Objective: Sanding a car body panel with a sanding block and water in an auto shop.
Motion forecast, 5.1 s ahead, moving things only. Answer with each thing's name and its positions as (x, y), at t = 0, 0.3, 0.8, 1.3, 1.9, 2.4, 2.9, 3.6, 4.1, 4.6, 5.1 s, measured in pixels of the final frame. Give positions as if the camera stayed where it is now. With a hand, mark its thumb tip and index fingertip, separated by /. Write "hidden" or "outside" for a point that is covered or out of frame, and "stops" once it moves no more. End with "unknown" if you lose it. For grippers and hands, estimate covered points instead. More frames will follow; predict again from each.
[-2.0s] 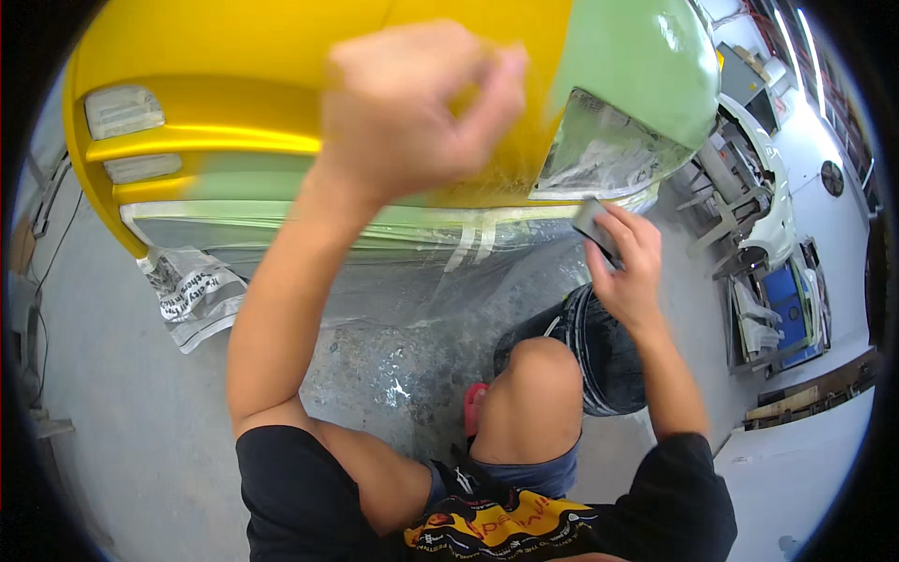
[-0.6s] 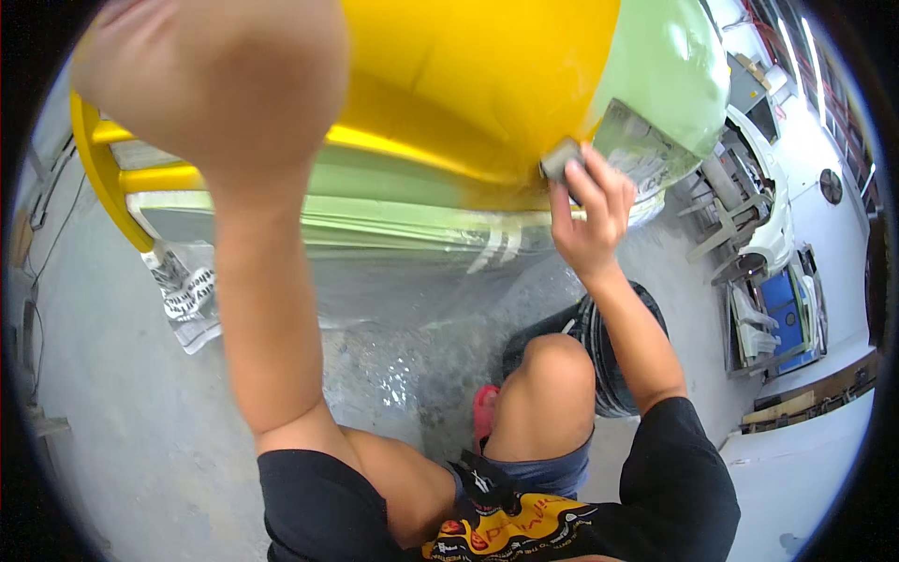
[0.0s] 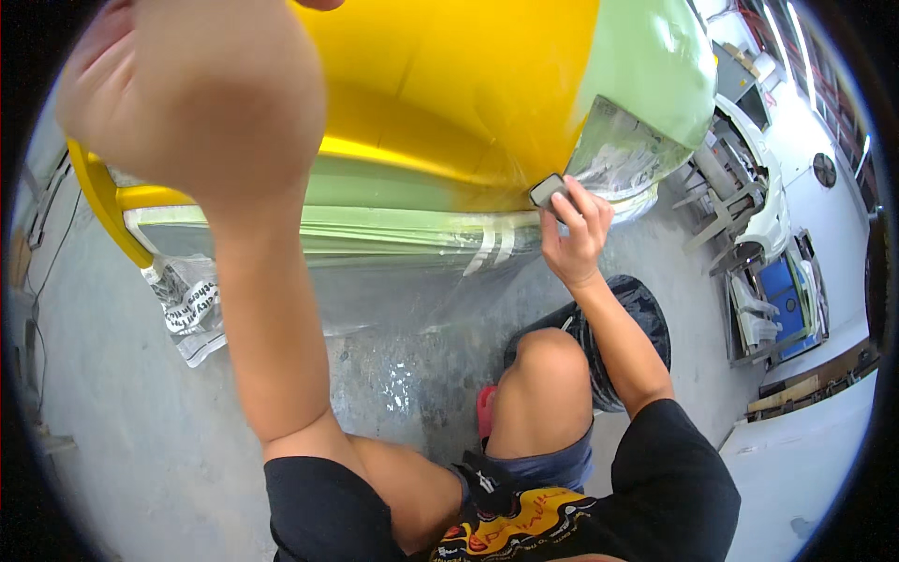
gray sanding block wrapped in sandpaper: (551, 194) (553, 195) (533, 160) (558, 196) (555, 126) (551, 158) (603, 248) hidden hidden hidden hidden
right hand: (544, 195)/(551, 180) (545, 205)/(555, 188) (526, 181)/(534, 164) (549, 197)/(553, 187) (547, 148)/(561, 126) (544, 165)/(558, 144) (595, 262)/(609, 247) (563, 361)/(563, 349) (555, 351)/(556, 337) (550, 357)/(548, 351) (557, 356)/(554, 341)

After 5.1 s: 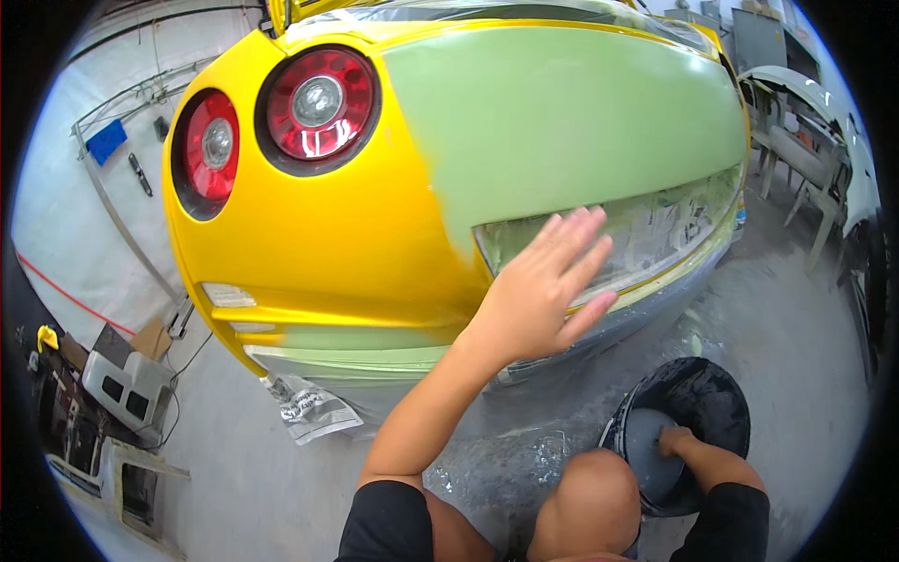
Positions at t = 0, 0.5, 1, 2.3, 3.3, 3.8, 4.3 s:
gray sanding block wrapped in sandpaper: hidden hidden hidden (623, 349) (648, 353) (644, 371) (718, 415)
left hand: (601, 293)/(601, 239) (550, 312)/(558, 290) (568, 331)/(570, 324) (602, 327)/(639, 340) (628, 332)/(649, 346) (636, 344)/(657, 369) (608, 362)/(616, 373)
right hand: (661, 450)/(662, 434) (658, 468)/(671, 442) (696, 473)/(702, 474) (630, 379)/(631, 351) (650, 379)/(657, 360) (630, 392)/(648, 363) (706, 422)/(719, 417)

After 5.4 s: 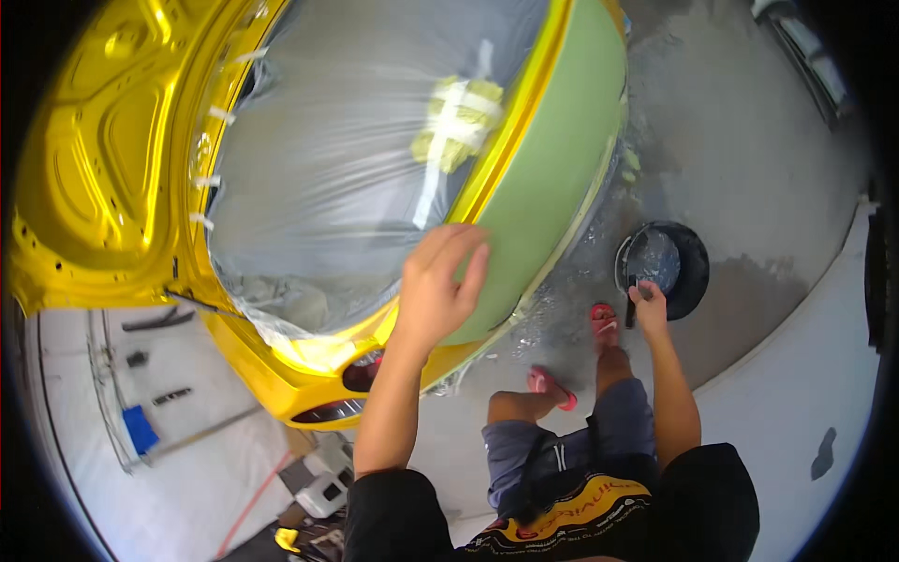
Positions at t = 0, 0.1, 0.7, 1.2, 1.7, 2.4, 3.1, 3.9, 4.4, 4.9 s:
gray sanding block wrapped in sandpaper: (639, 296) (626, 293) (461, 271) (453, 274) (518, 182) (429, 297) (475, 193) hidden hidden (406, 283)
left hand: (480, 256)/(484, 241) (508, 212)/(511, 198) (532, 111)/(533, 104) (538, 105)/(532, 99) (534, 96)/(533, 87) (529, 92)/(523, 82) (531, 88)/(518, 81) (536, 82)/(524, 71) (537, 79)/(515, 85) (534, 90)/(512, 81)
right hand: (639, 294)/(649, 284) (620, 292)/(630, 283) (462, 272)/(479, 254) (456, 271)/(474, 251) (495, 216)/(508, 197) (429, 293)/(441, 279) (468, 219)/(472, 196) (507, 189)/(523, 163) (453, 246)/(462, 226) (398, 317)/(395, 301)

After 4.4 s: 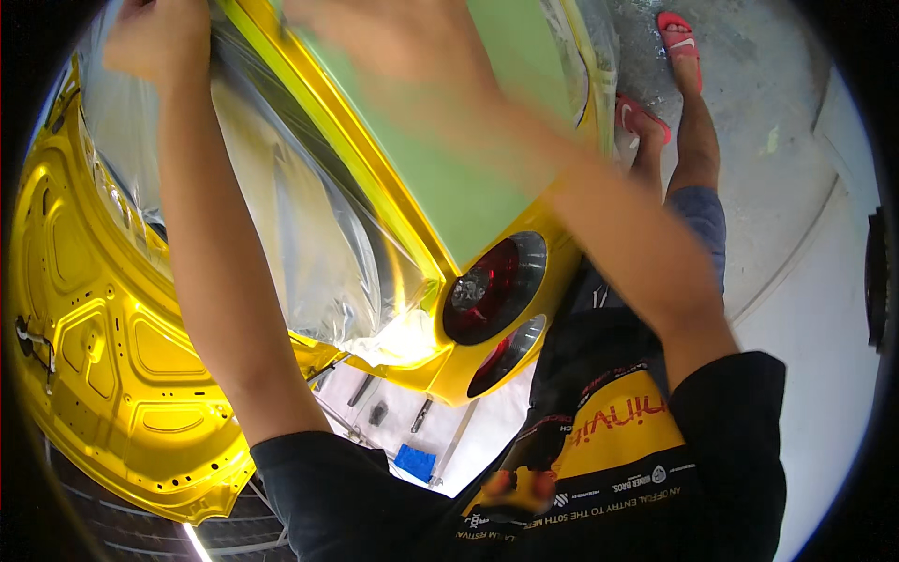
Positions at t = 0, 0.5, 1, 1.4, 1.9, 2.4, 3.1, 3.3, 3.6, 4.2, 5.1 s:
gray sanding block wrapped in sandpaper: hidden (390, 197) (447, 214) (384, 86) (444, 122) (469, 120) hidden (432, 42) hidden outside outside
right hand: (371, 101)/(334, 77) (430, 238)/(397, 232) (451, 200)/(418, 182) (424, 92)/(388, 68) (450, 97)/(423, 67) (466, 102)/(437, 66) unknown

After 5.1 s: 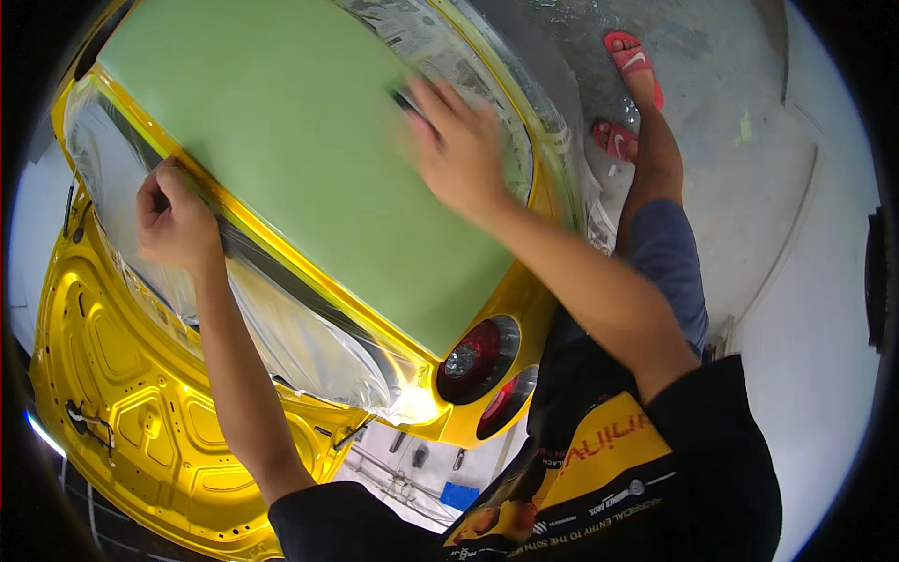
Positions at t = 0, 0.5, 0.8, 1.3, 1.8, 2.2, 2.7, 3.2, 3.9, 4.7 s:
gray sanding block wrapped in sandpaper: (410, 103) (395, 127) (321, 23) outside outside outside outside outside (275, 64) hidden
left hand: (161, 172)/(167, 168) (165, 175)/(173, 171) (172, 174)/(179, 168) (188, 178)/(192, 174) (193, 183)/(196, 175) (189, 191)/(195, 183) (192, 191)/(198, 183) (197, 192)/(200, 182) (198, 193)/(196, 184) (188, 169)/(190, 161)
right hand: (417, 130)/(415, 91) (398, 144)/(398, 102) (347, 66)/(345, 26) (338, 26)/outside outside (306, 10)/outside (311, 7)/outside outside (278, 79)/(255, 51) outside

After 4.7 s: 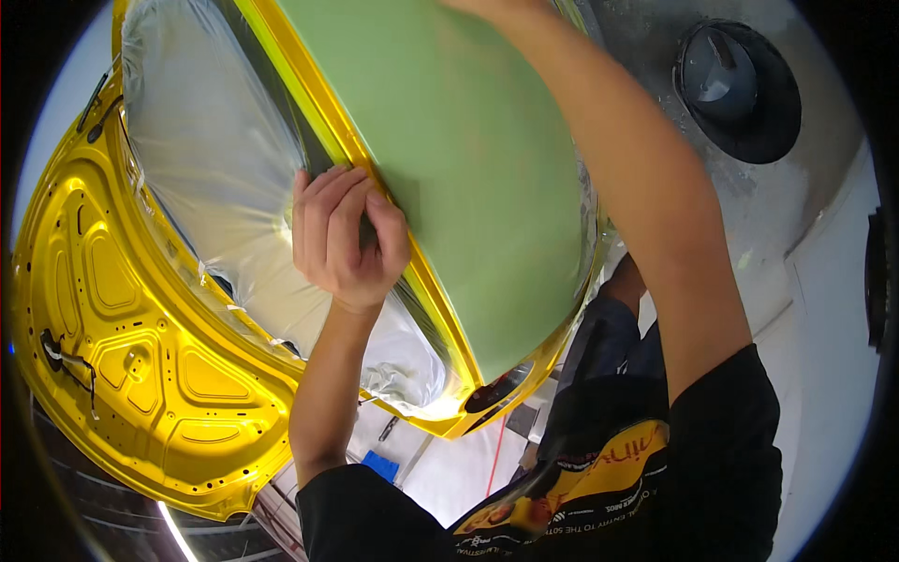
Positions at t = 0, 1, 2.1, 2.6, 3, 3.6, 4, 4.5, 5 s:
gray sanding block wrapped in sandpaper: hidden hidden (381, 90) hidden hidden hidden hidden (484, 14) (543, 41)
left hand: (365, 190)/(370, 181) (330, 178)/(330, 166) (326, 183)/(329, 174) (328, 177)/(332, 168) (320, 162)/(324, 150) (315, 166)/(314, 152) (320, 165)/(318, 151) stops
right hand: outside (391, 56)/(379, 16) (401, 162)/(376, 128) (396, 120)/(375, 82) (426, 125)/(414, 82) (453, 243)/(434, 222) (475, 161)/(461, 127) (493, 66)/(495, 26) (530, 95)/(548, 60)

